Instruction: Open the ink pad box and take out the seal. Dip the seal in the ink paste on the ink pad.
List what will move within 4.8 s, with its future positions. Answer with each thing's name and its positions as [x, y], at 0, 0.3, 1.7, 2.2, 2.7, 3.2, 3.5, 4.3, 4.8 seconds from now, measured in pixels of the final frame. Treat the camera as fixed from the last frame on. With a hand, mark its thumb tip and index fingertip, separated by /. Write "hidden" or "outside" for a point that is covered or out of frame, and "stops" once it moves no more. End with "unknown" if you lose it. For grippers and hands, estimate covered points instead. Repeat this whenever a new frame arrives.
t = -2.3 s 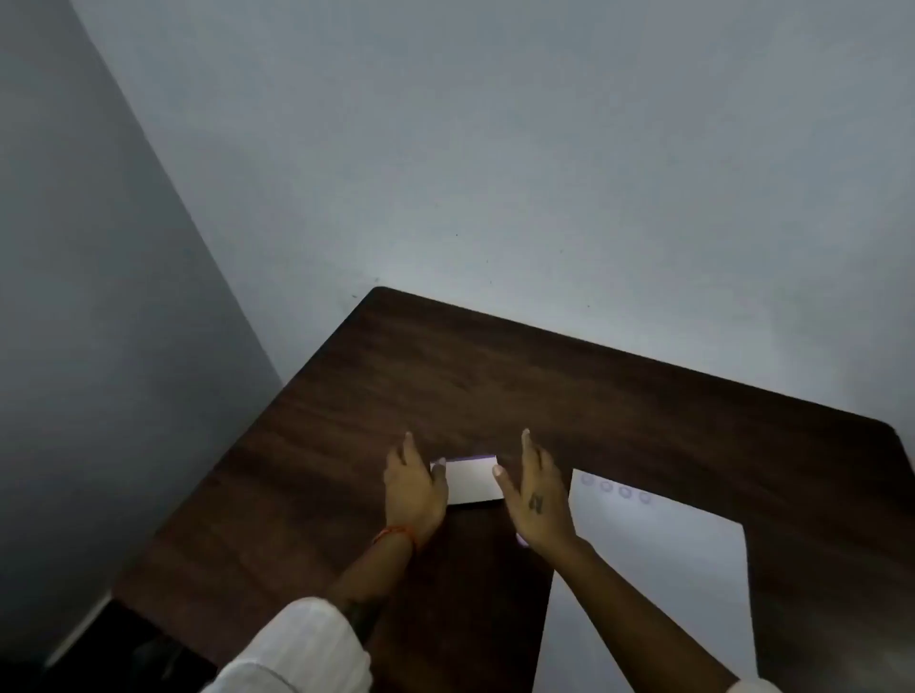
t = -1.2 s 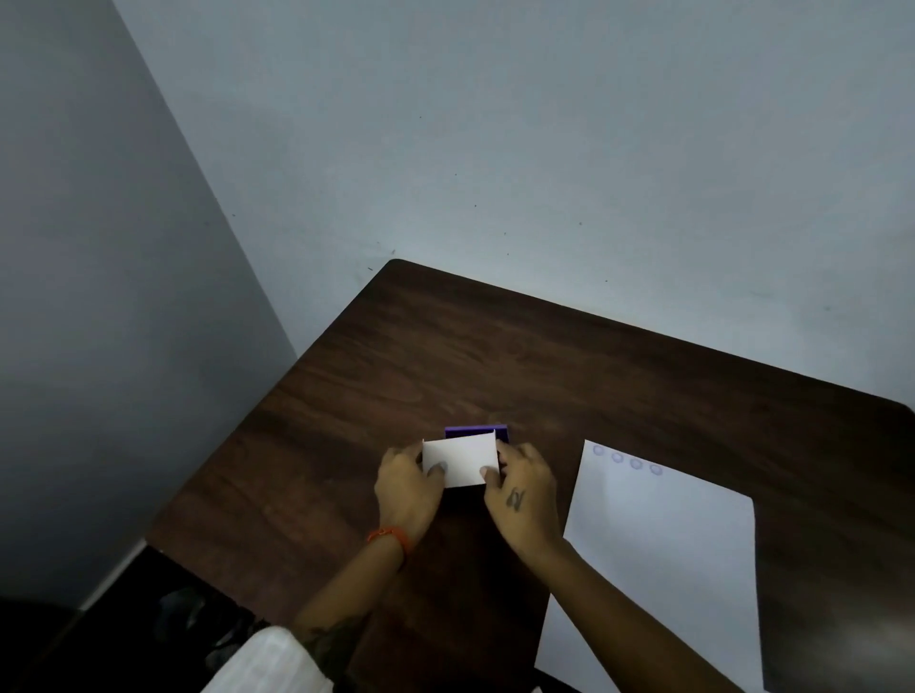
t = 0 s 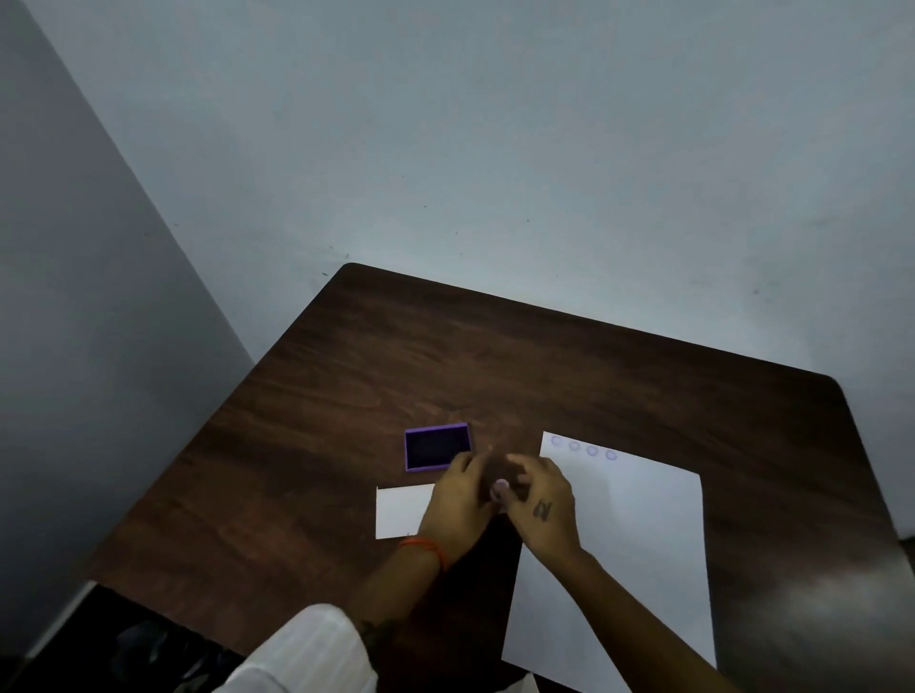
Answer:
small lilac seal stamp: [500, 489] [501, 486] [515, 468] [535, 448] [528, 438] [436, 437] [420, 449] [414, 441] [413, 434]
round lilac seal cap: hidden hidden [498, 471] [497, 504] stops
left hand: [499, 491]/[497, 446] [497, 487]/[496, 481] [505, 486]/[500, 465] [504, 506]/[506, 492] [477, 485]/[477, 456] [426, 466]/[405, 412] [418, 464]/[404, 419] stops
right hand: [494, 474]/[508, 455] [490, 480]/[492, 483] [517, 465]/[505, 462] [536, 463]/[531, 449] [538, 458]/[525, 438] [437, 435]/[434, 427] [427, 459]/[417, 442] [421, 446]/[410, 423] [424, 441]/[417, 434]

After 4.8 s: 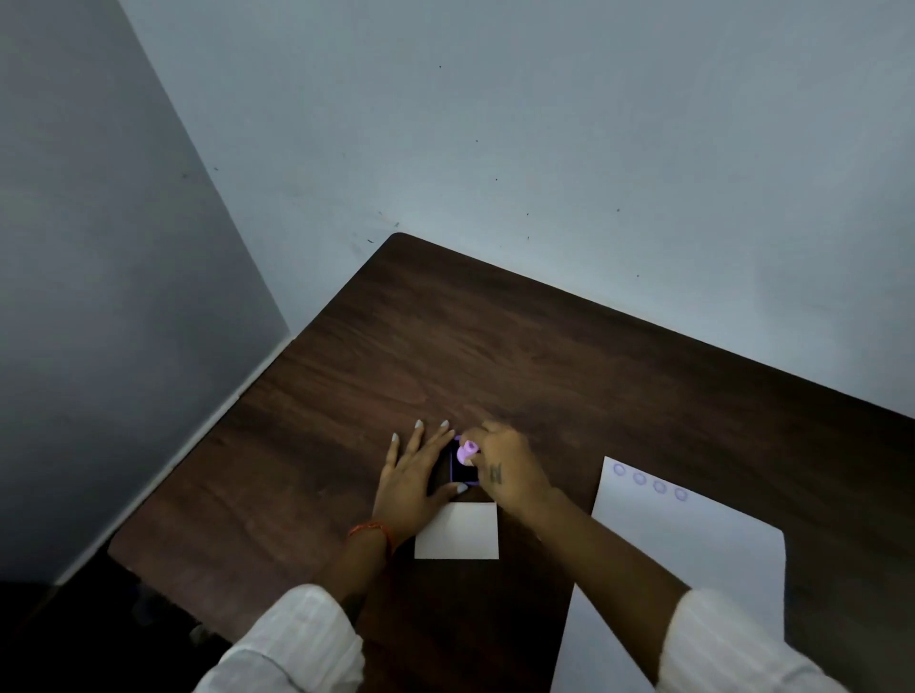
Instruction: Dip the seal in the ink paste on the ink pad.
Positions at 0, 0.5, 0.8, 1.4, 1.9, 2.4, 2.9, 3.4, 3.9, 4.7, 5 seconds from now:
small lilac seal stamp: [467, 451] [478, 459] [488, 466] [484, 456] [497, 457] [500, 450] [501, 445] [500, 458] [491, 462] [474, 453] [488, 442]
right hand: [474, 454]/[466, 444] [484, 459]/[479, 464] [488, 466]/[481, 451] [487, 464]/[480, 443] [503, 455]/[497, 459] [504, 448]/[502, 453] [504, 441]/[502, 444] [503, 460]/[500, 450] [493, 460]/[489, 452] [477, 468]/[474, 440] [488, 437]/[489, 442]

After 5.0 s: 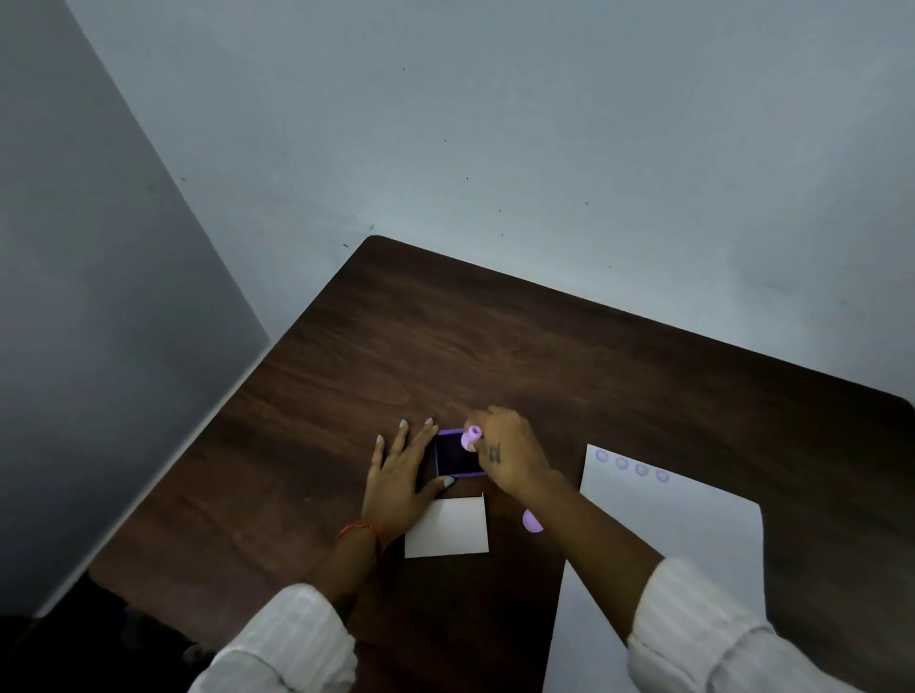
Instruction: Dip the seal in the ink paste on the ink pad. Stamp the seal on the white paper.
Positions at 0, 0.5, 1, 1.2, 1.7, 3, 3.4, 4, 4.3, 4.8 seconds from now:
small lilac seal stamp: [472, 437] [483, 452] [482, 443] [513, 426] [694, 470] [688, 481] [683, 483] [682, 483] [684, 482] [734, 464]
left hand: [451, 473]/[435, 418] [451, 473]/[435, 418] [451, 477]/[435, 417] [451, 478]/[432, 414] [504, 449]/[472, 403] [691, 526]/[661, 455] [692, 525]/[660, 458] [680, 524]/[657, 461] [677, 524]/[659, 457] [677, 491]/[654, 413]
right hand: [472, 432]/[473, 437] [490, 455]/[482, 440] [479, 443]/[479, 442] [508, 429]/[504, 419] [698, 484]/[669, 464] [684, 487]/[684, 463] [678, 484]/[683, 472] [681, 492]/[680, 472] [681, 493]/[681, 470] [724, 466]/[720, 463]

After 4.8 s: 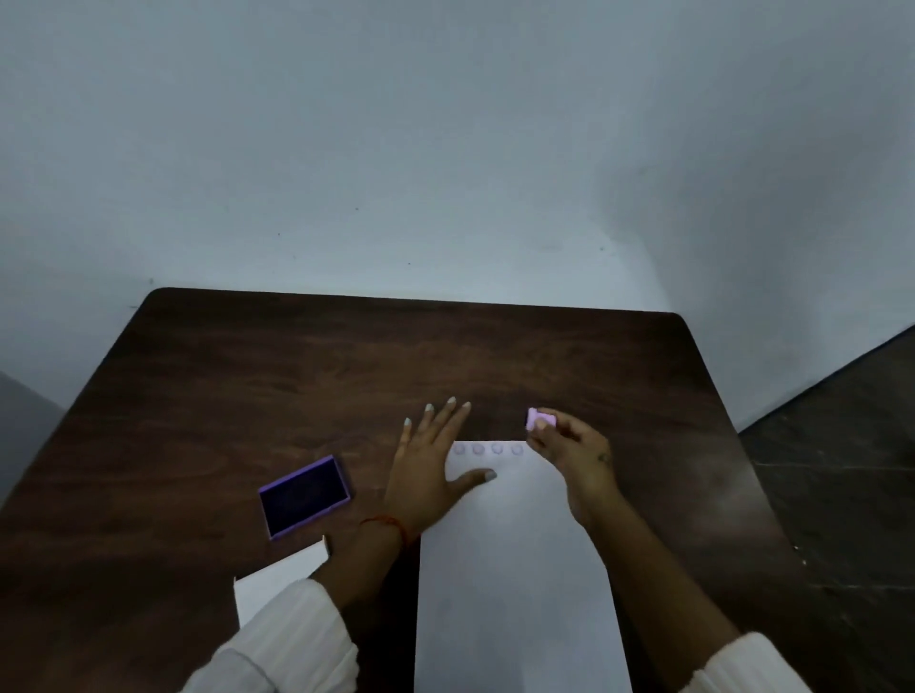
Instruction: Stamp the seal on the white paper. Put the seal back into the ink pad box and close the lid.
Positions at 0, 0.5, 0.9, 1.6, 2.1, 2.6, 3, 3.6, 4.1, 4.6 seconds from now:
small lilac seal stamp: [540, 420] [506, 530] [489, 549] [399, 544] [397, 546] [387, 558] [386, 554] [390, 533] [380, 530] [380, 532]
round lilac seal cap: [381, 539] [381, 539] [380, 537] [379, 543] [379, 551] [376, 555] [372, 556] [375, 536] [384, 534] hidden
left hand: [495, 464]/[466, 397] [411, 560]/[374, 497] [393, 549]/[380, 523] [388, 548]/[386, 515] [389, 553]/[389, 528] [389, 561]/[385, 537] [385, 564]/[379, 544] [369, 567]/[352, 522] [345, 573]/[320, 522] [266, 597]/[190, 572]
right hand: [532, 425]/[532, 422] [520, 549]/[493, 522] [487, 551]/[478, 539] [393, 539]/[397, 518] [385, 537]/[394, 528] [388, 540]/[392, 532] [387, 545]/[390, 523] [374, 535]/[383, 519] [364, 531]/[380, 512] [287, 592]/[319, 516]

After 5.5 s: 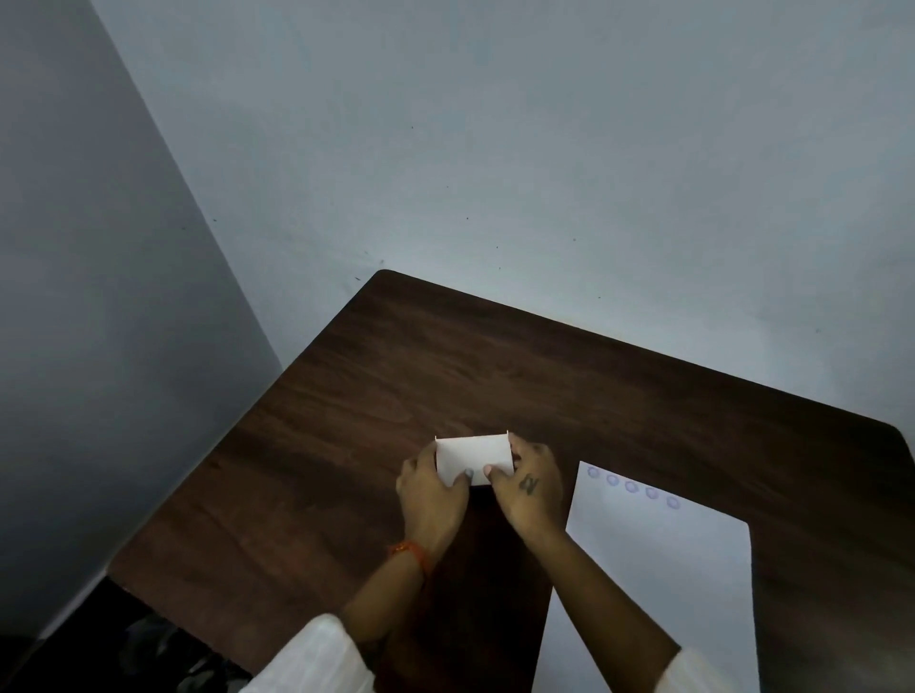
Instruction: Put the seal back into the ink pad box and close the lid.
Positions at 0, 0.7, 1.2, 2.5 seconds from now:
white ink pad lid: [473, 460] [469, 480] stops
left hand: [467, 471]/[431, 440] [463, 497]/[433, 465] [456, 495]/[436, 467] [439, 483]/[437, 468]
right hand: [487, 464]/[513, 433] [480, 486]/[502, 453] [486, 486]/[504, 457] [492, 483]/[505, 459]

